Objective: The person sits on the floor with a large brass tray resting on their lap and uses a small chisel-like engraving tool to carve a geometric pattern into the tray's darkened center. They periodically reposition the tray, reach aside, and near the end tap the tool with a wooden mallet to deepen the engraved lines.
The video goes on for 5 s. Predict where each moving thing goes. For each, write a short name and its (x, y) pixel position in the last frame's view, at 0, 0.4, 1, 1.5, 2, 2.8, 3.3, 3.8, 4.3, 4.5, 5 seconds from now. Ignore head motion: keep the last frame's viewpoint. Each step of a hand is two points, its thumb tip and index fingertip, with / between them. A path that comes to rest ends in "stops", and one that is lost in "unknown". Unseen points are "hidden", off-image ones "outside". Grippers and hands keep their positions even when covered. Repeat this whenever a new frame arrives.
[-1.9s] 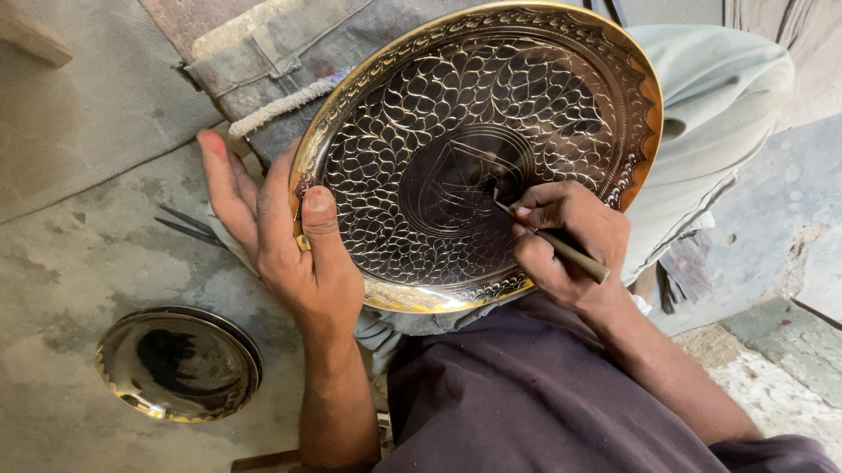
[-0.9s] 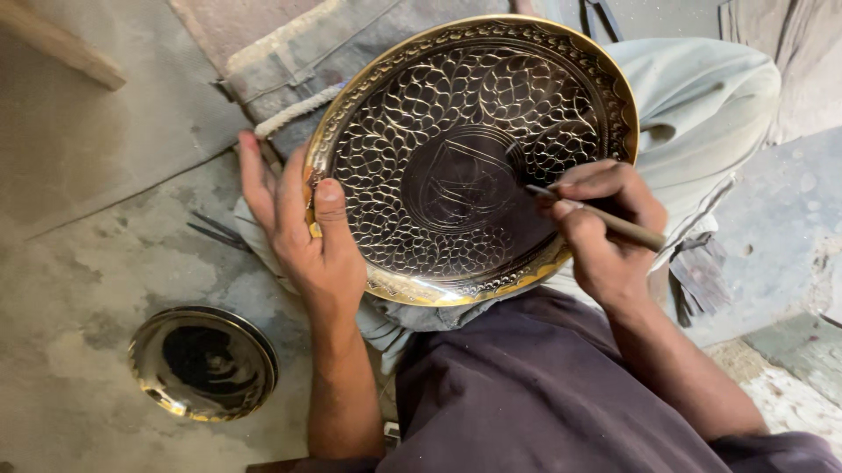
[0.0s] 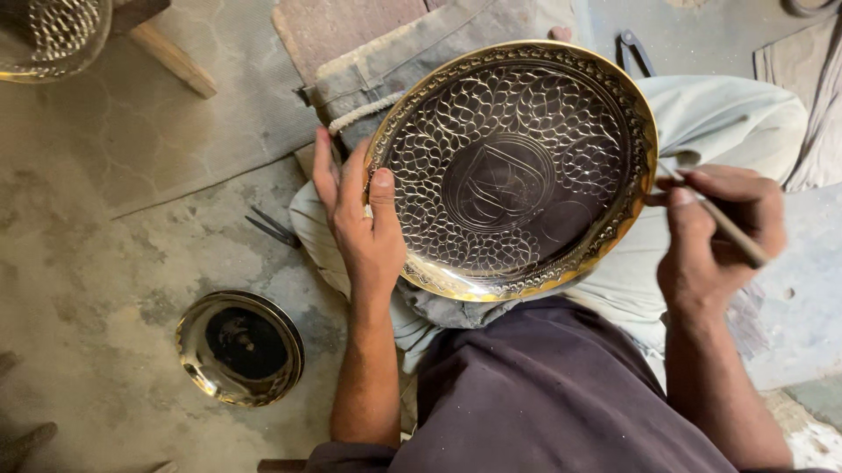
large engraved brass tray: (508, 172) (509, 175) (512, 178) (468, 180) (457, 178) (462, 191) stops
chisel-like engraving tool: (714, 214) (748, 190) (720, 182) (720, 189) (720, 189) (716, 181) (715, 182) (766, 168) (524, 177) stops
left hand: (380, 170)/(371, 135) (325, 221)/(318, 186) (369, 165)/(354, 144) (395, 279)/(375, 258) (442, 292)/(425, 281) (463, 182)/(412, 162) (321, 229)/(285, 231) (334, 217)/(320, 209) (343, 211)/(334, 202) stops
right hand: (688, 186)/(698, 182) (740, 167)/(749, 151) (712, 169)/(719, 156) (716, 169)/(719, 161) (716, 171)/(718, 164) (713, 171)/(714, 159) (711, 167)/(712, 156) (734, 148)/(735, 133) (493, 180)/(490, 163) (496, 177)/(485, 163) (492, 171)/(491, 156)

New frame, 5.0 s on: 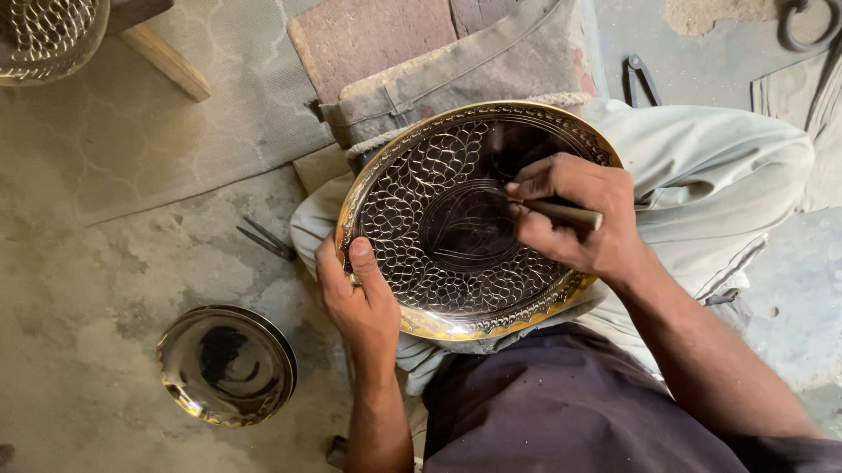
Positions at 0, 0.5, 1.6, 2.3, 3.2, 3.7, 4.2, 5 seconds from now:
large engraved brass tray: (478, 221) (477, 220) (477, 219) (490, 215) (501, 214) stops
chisel-like engraving tool: (554, 212) (553, 213) (556, 219) (578, 192) (529, 236) (523, 245) (516, 255) (682, 248)
left hand: (360, 241)/(350, 225) (360, 241)/(351, 228) (361, 245)/(349, 229) (372, 265)/(368, 254) (381, 271)/(375, 262) (380, 273)/(376, 263) (379, 272)/(376, 264) (352, 225)/(334, 197)
right hand: (522, 205)/(522, 190) (521, 214)/(522, 199) (528, 238)/(520, 217) (546, 196)/(541, 181) (512, 217)/(519, 214) (507, 231)/(513, 229) (498, 240)/(502, 237) (654, 234)/(657, 234)

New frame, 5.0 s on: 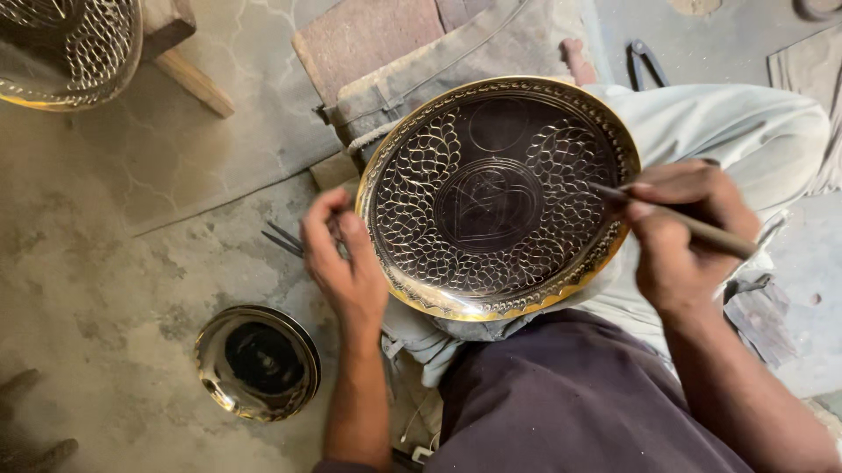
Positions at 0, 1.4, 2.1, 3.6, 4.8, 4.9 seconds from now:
chisel-like engraving tool: (674, 217) (556, 200) (557, 202) (568, 205) (524, 214) (523, 214)
left hand: (352, 211)/(337, 188) (375, 257)/(380, 233) (374, 256)/(373, 228) (370, 257)/(375, 232) (398, 287)/(397, 261) (398, 286)/(397, 261)
right hand: (645, 205)/(648, 204) (534, 199)/(548, 189) (536, 204)/(545, 191) (545, 214)/(545, 200) (509, 201)/(518, 199) (507, 201)/(517, 199)

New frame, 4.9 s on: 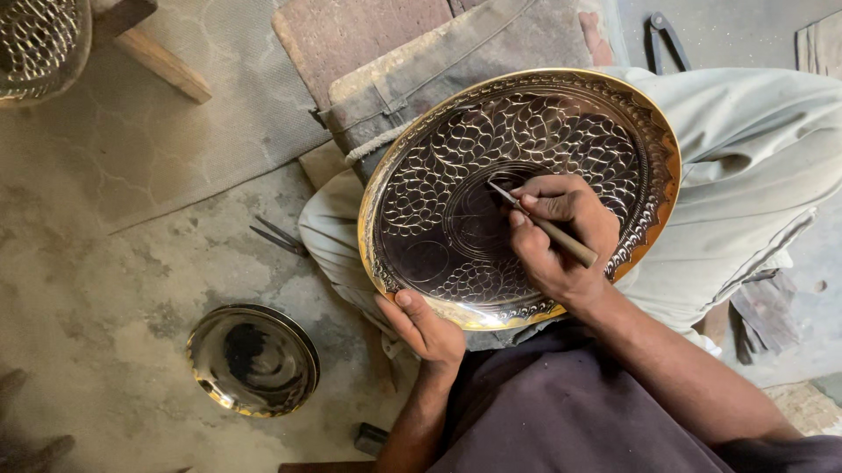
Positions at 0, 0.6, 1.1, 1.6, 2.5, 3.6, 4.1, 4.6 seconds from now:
chisel-like engraving tool: (542, 223) (539, 231) (532, 241) (527, 247) (839, 199) (825, 199) stops
left hand: (401, 294)/(399, 265) (403, 296)/(393, 265) (402, 294)/(395, 266) (401, 294)/(409, 274) (405, 281)/(417, 273) (406, 289)/(393, 254) stops
right hand: (524, 208)/(535, 207) (519, 210)/(532, 213) (510, 223)/(525, 227) (504, 232)/(519, 234) (815, 201)/(816, 193) (798, 184)/(800, 188) stops

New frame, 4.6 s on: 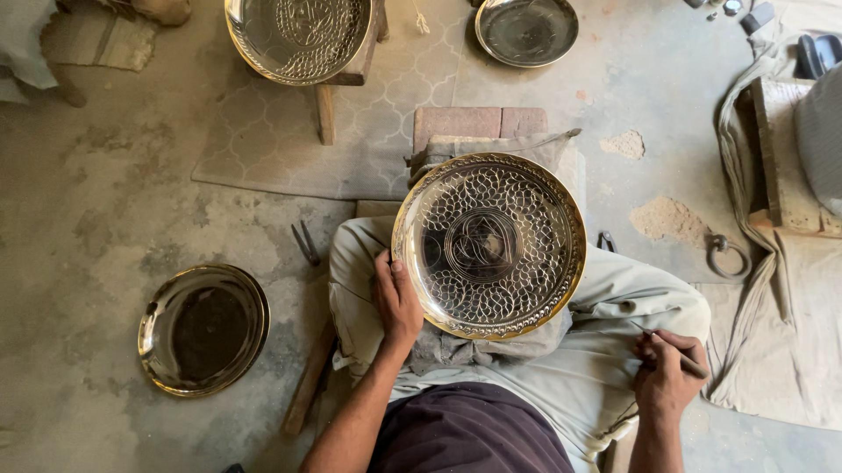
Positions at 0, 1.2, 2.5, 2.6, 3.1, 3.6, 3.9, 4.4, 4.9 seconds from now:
chisel-like engraving tool: (672, 352) (668, 344) (666, 333) (630, 321) (532, 281) (530, 284) (528, 284) (525, 289) (520, 295)
left hand: (398, 263)/(400, 251) (383, 237)/(388, 230) (390, 222)/(391, 213) (396, 224)/(400, 217) (395, 274)/(397, 264) stops
right hand: (660, 341)/(659, 340) (656, 332)/(655, 336) (649, 319)/(649, 319) (612, 309)/(615, 304) (521, 273)/(529, 271) (520, 275)/(528, 274) (518, 277)/(528, 277) (511, 280)/(521, 278) (507, 286)/(515, 283)

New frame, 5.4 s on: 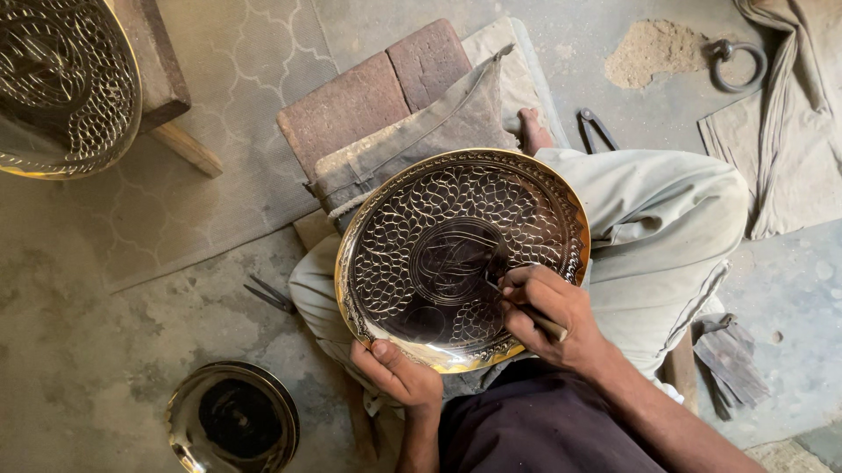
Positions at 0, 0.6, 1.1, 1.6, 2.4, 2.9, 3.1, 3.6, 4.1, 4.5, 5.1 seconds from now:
large engraved brass tray: (462, 260) (464, 257) (465, 261) (497, 244) stops
chisel-like engraving tool: (529, 310) (536, 310) (679, 309) (630, 284) (503, 261) (500, 265) (499, 267) (513, 308) (501, 272) (494, 278) (483, 287)
left hand: (375, 346)/(377, 325) (369, 336)/(372, 316) (333, 260)/(326, 243) (432, 348)/(387, 326) (408, 323)/(411, 325) (409, 324)/(411, 326) (409, 325)/(411, 325) (408, 323)/(409, 322) (407, 324)/(408, 328) stops
right hand: (508, 308)/(513, 300) (516, 306)/(521, 299) (654, 294)/(662, 295) (608, 275)/(610, 271) (486, 251)/(493, 248) (479, 255)/(492, 254) (480, 258)/(491, 257) (495, 301)/(507, 295) (485, 260)/(497, 258) (480, 265)/(489, 264) (465, 278)/(477, 276)

